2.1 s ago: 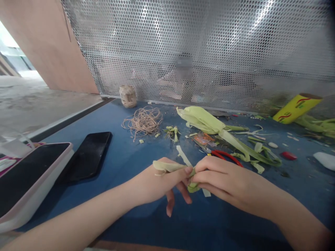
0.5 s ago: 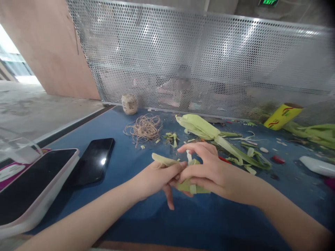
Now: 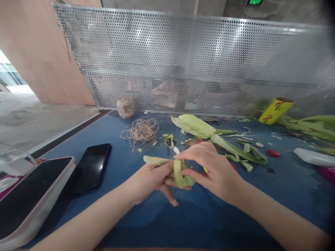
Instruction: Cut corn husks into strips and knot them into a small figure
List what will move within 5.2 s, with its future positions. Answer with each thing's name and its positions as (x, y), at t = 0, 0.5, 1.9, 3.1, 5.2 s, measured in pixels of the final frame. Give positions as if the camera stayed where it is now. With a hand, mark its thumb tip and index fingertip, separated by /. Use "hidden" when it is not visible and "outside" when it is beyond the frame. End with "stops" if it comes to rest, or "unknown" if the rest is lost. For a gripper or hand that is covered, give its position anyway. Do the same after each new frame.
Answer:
knotted pale green corn husk strips: (178, 172) (176, 168) (171, 150) (181, 163) (196, 162)
left hand: (182, 165)/(189, 176) (179, 160)/(185, 172) (180, 155)/(180, 157) (191, 173)/(189, 172) (175, 158)/(188, 161)
right hand: (185, 171)/(178, 162) (185, 172)/(180, 162) (190, 175)/(198, 194) unknown

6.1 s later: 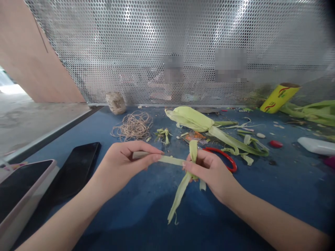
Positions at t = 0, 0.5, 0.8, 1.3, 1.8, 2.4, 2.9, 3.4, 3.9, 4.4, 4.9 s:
knotted pale green corn husk strips: (189, 166) (184, 165) (182, 168) (178, 169) (180, 176) (177, 177) (177, 176) (188, 162) (184, 161) (186, 165) (179, 177)
left hand: (162, 156)/(161, 156) (180, 172)/(169, 153) (177, 178)/(171, 153) (181, 175)/(181, 169) (186, 181)/(179, 190) (171, 179)/(174, 152) (166, 165)/(171, 144) (173, 174)/(173, 178) (189, 193)/(182, 185) (183, 188)/(176, 209) (175, 164)/(174, 171)
right hand: (179, 168)/(187, 167) (177, 172)/(183, 165) (183, 158)/(182, 164) (177, 169)/(176, 170) (186, 157)/(184, 155) (175, 172)/(174, 162) (169, 181)/(171, 172) (178, 166)/(181, 163) (178, 170)/(179, 160) (180, 169)/(182, 162) (171, 184)/(171, 186)

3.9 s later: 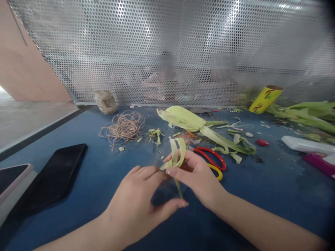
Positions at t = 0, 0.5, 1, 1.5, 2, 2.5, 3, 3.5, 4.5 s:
knotted pale green corn husk strips: (173, 162) (175, 166) (166, 179) (166, 173) (172, 162) (175, 162) (168, 165) (167, 159) (173, 169)
left hand: (177, 195)/(171, 187) (171, 191)/(163, 213) (163, 165)/(162, 173) (162, 160)/(158, 170) (170, 174)/(164, 180) (167, 170)/(166, 171) (170, 157)/(169, 162) (161, 151)/(159, 156) (166, 177)/(170, 181)
right hand: (166, 172)/(168, 161) (168, 170)/(170, 163) (158, 187)/(158, 189) (159, 180)/(158, 180) (166, 168)/(167, 165) (173, 156)/(167, 165) (172, 163)/(175, 166) (176, 157)/(180, 157) (168, 174)/(169, 167)

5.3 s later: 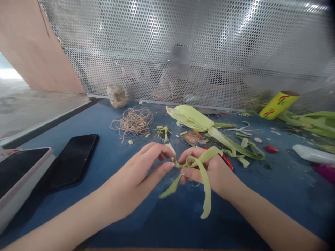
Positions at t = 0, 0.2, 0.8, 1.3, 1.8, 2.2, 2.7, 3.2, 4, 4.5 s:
knotted pale green corn husk strips: (185, 165) (185, 168) (186, 175) (177, 175) (176, 164) (179, 165) (185, 161) (180, 163) (176, 166) (173, 168)
left hand: (172, 165)/(173, 159) (173, 169)/(174, 166) (176, 174)/(187, 169) (172, 155)/(167, 164) (184, 167)/(177, 165) (179, 175)/(169, 176) (180, 165)/(178, 178) (175, 178)/(182, 144) (180, 160)/(184, 157) (178, 162)/(178, 157)
right hand: (178, 172)/(181, 165) (177, 177)/(181, 169) (169, 197)/(178, 188) (169, 182)/(172, 186) (178, 163)/(177, 167) (173, 174)/(178, 167) (178, 165)/(184, 163) (179, 169)/(175, 160) (177, 170)/(200, 172) (178, 184)/(171, 186)

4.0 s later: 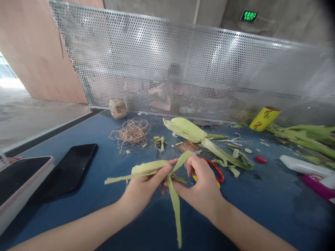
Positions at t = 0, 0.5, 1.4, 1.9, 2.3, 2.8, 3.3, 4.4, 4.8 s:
knotted pale green corn husk strips: (170, 174) (168, 176) (168, 168) (166, 166) (163, 166) (166, 173) (172, 176) (170, 178) (168, 179)
left hand: (173, 167)/(178, 166) (172, 170)/(172, 166) (172, 171)/(173, 168) (167, 166)/(167, 162) (166, 167)/(166, 164) (168, 185)/(170, 177) (173, 186)/(177, 186) (174, 185)/(175, 189) (176, 190)/(174, 194)
right hand: (171, 178)/(191, 179) (172, 191)/(165, 192) (175, 171)/(174, 171) (182, 161)/(186, 147) unknown

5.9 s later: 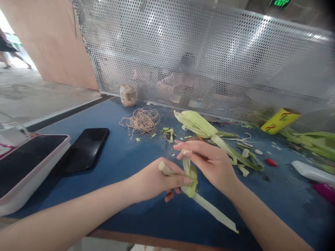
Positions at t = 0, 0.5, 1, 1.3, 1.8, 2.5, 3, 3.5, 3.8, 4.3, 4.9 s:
knotted pale green corn husk strips: (190, 185) (189, 182) (188, 178) (188, 179) (188, 179) (188, 177) (193, 172) (192, 169) (192, 169) (203, 150) (182, 170)
left hand: (195, 181)/(186, 193) (190, 177)/(187, 186) (190, 173)/(187, 184) (189, 174)/(188, 184) (189, 175)/(185, 187) (192, 190)/(192, 183) (190, 185)/(189, 173) (190, 182)/(178, 158) (185, 185)/(171, 150) (183, 173)/(169, 147) (185, 151)/(186, 151)
right hand: (188, 155)/(175, 153) (195, 175)/(183, 174) (193, 178)/(189, 180) (193, 181)/(189, 182) (197, 181)/(190, 187) (190, 178)/(189, 182) (191, 182)/(185, 165) (184, 182)/(187, 170) (181, 181)/(182, 172) (198, 150)/(200, 149) (181, 173)/(184, 171)

